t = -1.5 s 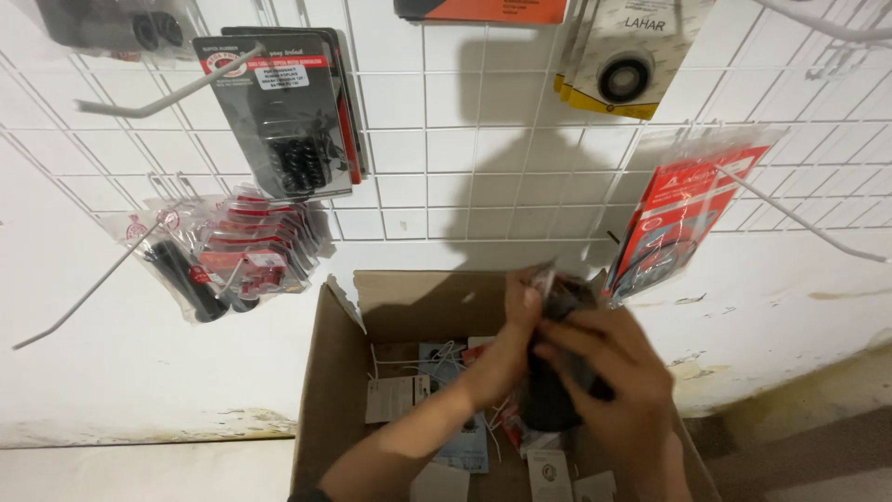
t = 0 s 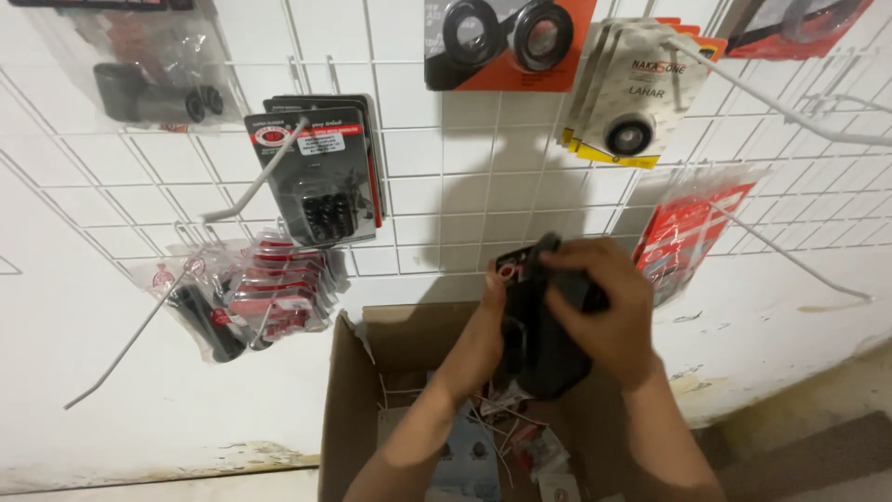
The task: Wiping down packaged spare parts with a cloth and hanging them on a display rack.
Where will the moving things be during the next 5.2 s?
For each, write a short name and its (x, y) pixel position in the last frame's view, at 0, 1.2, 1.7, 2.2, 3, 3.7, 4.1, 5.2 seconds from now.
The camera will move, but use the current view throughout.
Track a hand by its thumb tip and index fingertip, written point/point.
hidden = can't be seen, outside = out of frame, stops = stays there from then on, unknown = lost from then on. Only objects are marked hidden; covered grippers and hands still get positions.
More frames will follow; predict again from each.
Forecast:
black and red blister pack with white back: (519, 310) (528, 331) (538, 325) (531, 332) (533, 337) (541, 323) (466, 289) (507, 316)
dark gray cloth: (557, 332) (574, 345) (559, 355) (580, 317) (575, 323) (589, 325) (551, 361) (536, 370)
left hand: (496, 262)/(504, 250) (507, 281)/(507, 275) (513, 303)/(520, 282) (499, 302)/(508, 289) (502, 308)/(519, 290) (523, 304)/(533, 331) (412, 275)/(459, 238) (501, 300)/(522, 270)
right hand: (544, 292)/(546, 264) (570, 305)/(577, 291) (548, 372)/(536, 351) (576, 342)/(573, 285) (574, 338)/(570, 285) (574, 330)/(575, 280) (547, 363)/(525, 318) (539, 361)/(521, 313)

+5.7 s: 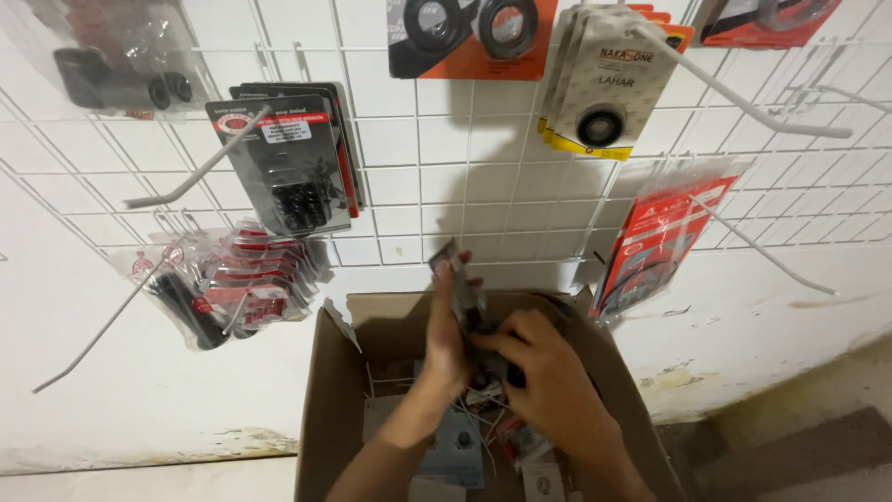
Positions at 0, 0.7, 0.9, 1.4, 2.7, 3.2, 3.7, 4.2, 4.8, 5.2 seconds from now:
black and red blister pack with white back: (464, 300) (462, 301) (446, 295) (448, 291) (501, 320) (504, 322) (507, 332) (501, 329) (506, 322) (507, 323)
dark gray cloth: (502, 360) (491, 368) (496, 362) (520, 360) (521, 354) (538, 348) (527, 340) (532, 341) (517, 339) (516, 338)
left hand: (438, 280)/(476, 255) (446, 281)/(469, 253) (409, 268)/(441, 242) (395, 257)/(462, 241) (478, 284)/(533, 271) (473, 270)/(491, 279) (492, 296)/(532, 293) (476, 294)/(507, 288) (474, 283)/(530, 289) (475, 288)/(515, 287)
right hand: (505, 376)/(477, 336) (495, 362)/(471, 320) (493, 375)/(469, 341) (520, 363)/(492, 333) (520, 328)/(500, 291) (547, 307)/(536, 274) (527, 328)/(525, 288) (531, 320)/(529, 281) (520, 347)/(493, 317) (517, 344)/(496, 315)

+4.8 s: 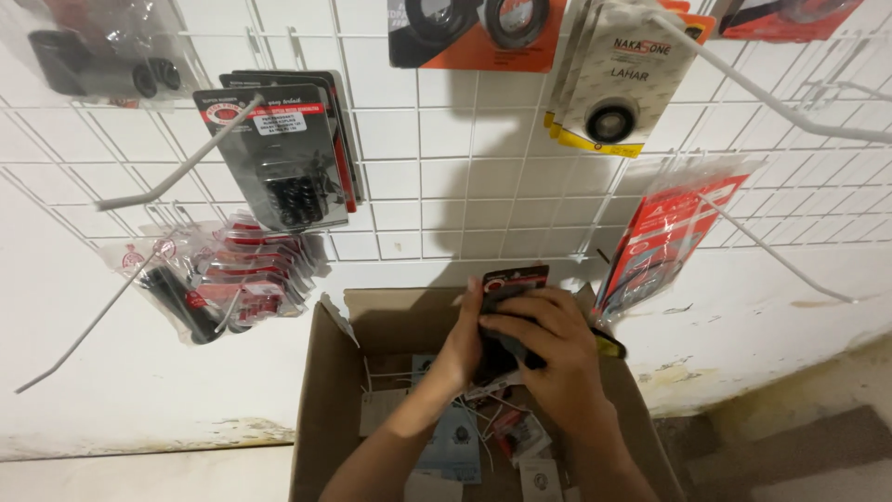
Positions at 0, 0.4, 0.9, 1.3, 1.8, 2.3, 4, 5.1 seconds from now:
black and red blister pack with white back: (505, 321) (506, 321) (504, 323) (501, 322) (506, 325) (497, 318) (491, 312) (489, 331)
dark gray cloth: (516, 339) (515, 338) (543, 324) (543, 323) (543, 341) (535, 342) (513, 390) (561, 420)
left hand: (472, 282)/(529, 288) (473, 287)/(514, 286) (461, 254)/(478, 276) (460, 281)/(474, 276) (469, 291)/(485, 280) (481, 281)/(520, 295) (470, 326)/(509, 312) (452, 271)/(494, 265)
right hand: (519, 347)/(492, 316) (516, 344)/(494, 315) (543, 323)/(517, 297) (547, 324)/(523, 289) (536, 330)/(527, 294) (529, 325)/(526, 287) (502, 346)/(503, 316) (505, 380)/(512, 302)

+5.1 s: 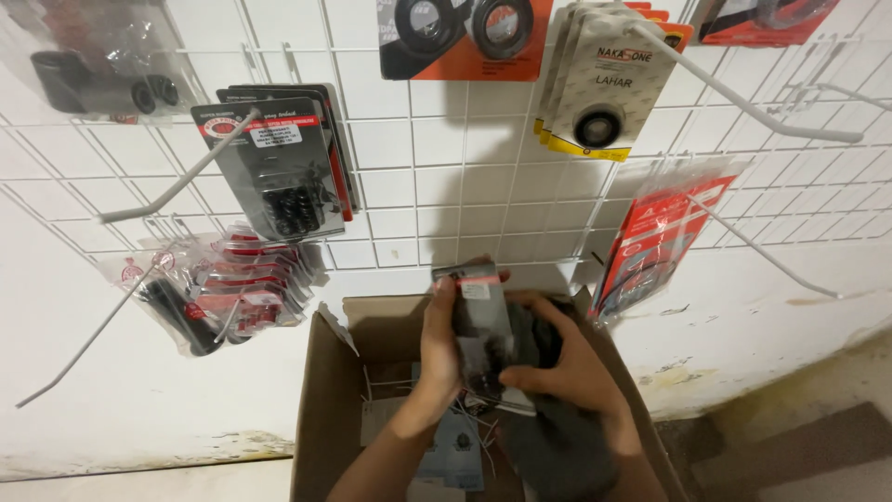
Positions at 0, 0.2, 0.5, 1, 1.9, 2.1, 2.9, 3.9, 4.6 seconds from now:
black and red blister pack with white back: (482, 332) (487, 317) (492, 301) (479, 306) (474, 308) (484, 324) (471, 314) (443, 312) (490, 323)
dark gray cloth: (555, 418) (551, 392) (518, 356) (491, 366) (497, 394) (508, 333) (507, 344) (519, 368) (511, 356)
left hand: (444, 274)/(486, 267) (449, 287)/(443, 256) (485, 313)/(474, 276) (471, 321)/(476, 289) (461, 309)/(477, 292) (464, 308)/(492, 295) (456, 303)/(485, 297) (449, 327)/(441, 305) (471, 315)/(486, 290)
right hand: (499, 380)/(504, 303) (521, 351)/(527, 294) (494, 356)/(509, 300) (486, 371)/(484, 319) (496, 391)/(462, 363) (506, 346)/(489, 302) (517, 355)/(488, 314) (511, 365)/(498, 321) (518, 362)/(495, 313)

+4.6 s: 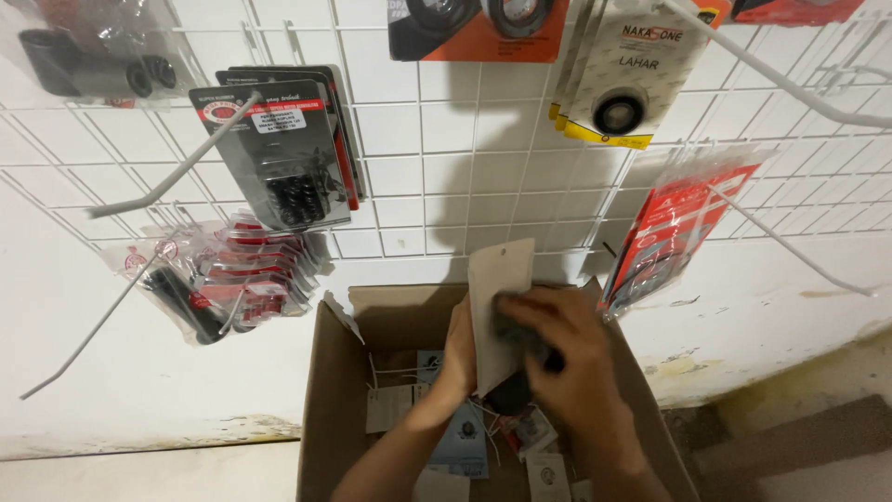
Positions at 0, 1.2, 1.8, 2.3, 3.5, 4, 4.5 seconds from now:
black and red blister pack with white back: (496, 315) (506, 340) (514, 355) (505, 337) (457, 294) (414, 297) (430, 292)
dark gray cloth: (519, 351) (562, 322) (550, 324) (555, 317) (521, 395) (507, 378) (503, 412)
left hand: (477, 308)/(492, 282) (502, 306)/(536, 302) (514, 315)/(541, 322) (502, 309)/(523, 296) (440, 292)/(454, 277) (436, 308)/(442, 285) (444, 316)/(430, 282)
right hand: (526, 357)/(504, 307) (562, 324)/(553, 281) (541, 335)/(533, 286) (555, 323)/(546, 280) (514, 380)/(487, 348) (503, 383)/(478, 340) (503, 401)/(465, 366)

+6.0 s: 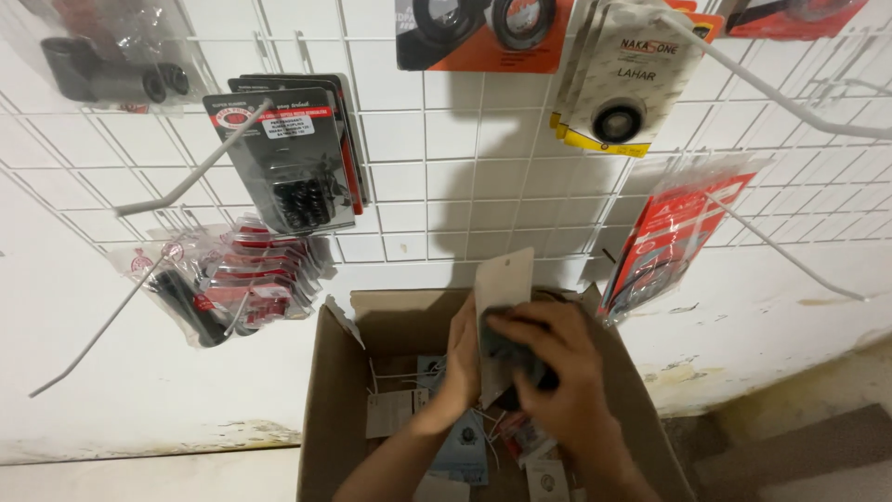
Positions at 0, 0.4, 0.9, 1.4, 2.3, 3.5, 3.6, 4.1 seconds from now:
black and red blister pack with white back: (502, 323) (517, 347) (512, 340) (514, 356) (489, 322) (425, 301) (426, 298) (449, 298)
dark gray cloth: (513, 357) (553, 324) (561, 317) (549, 330) (538, 364) (498, 386) (497, 410) (515, 389)
left hand: (475, 311)/(496, 283) (514, 320)/(538, 308) (506, 317)/(532, 306) (514, 318)/(538, 304) (477, 307)/(499, 302) (448, 323)/(441, 293) (452, 324)/(441, 294) (442, 315)/(436, 287)
right hand: (516, 370)/(496, 323) (549, 331)/(546, 286) (556, 326)/(552, 281) (538, 337)/(540, 291) (543, 354)/(527, 311) (508, 400)/(474, 360) (502, 410)/(467, 376) (522, 372)/(495, 331)

